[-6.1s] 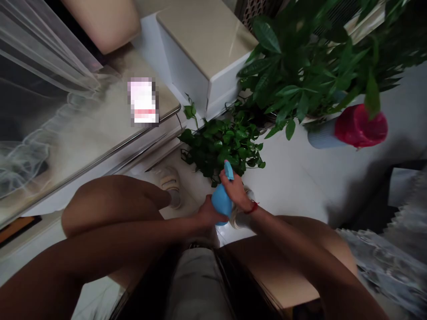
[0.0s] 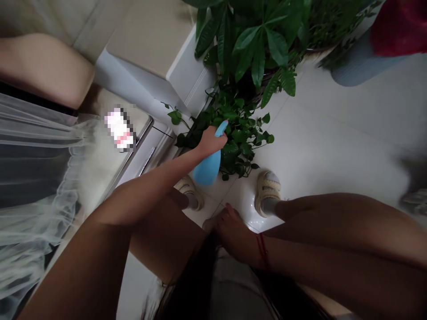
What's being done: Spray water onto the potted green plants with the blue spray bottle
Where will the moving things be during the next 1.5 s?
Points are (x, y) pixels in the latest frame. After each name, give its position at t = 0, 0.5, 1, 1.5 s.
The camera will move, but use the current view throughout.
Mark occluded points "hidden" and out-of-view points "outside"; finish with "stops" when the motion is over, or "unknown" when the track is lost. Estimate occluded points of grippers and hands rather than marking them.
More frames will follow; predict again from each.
blue spray bottle: hidden hidden (224, 166) (228, 183)

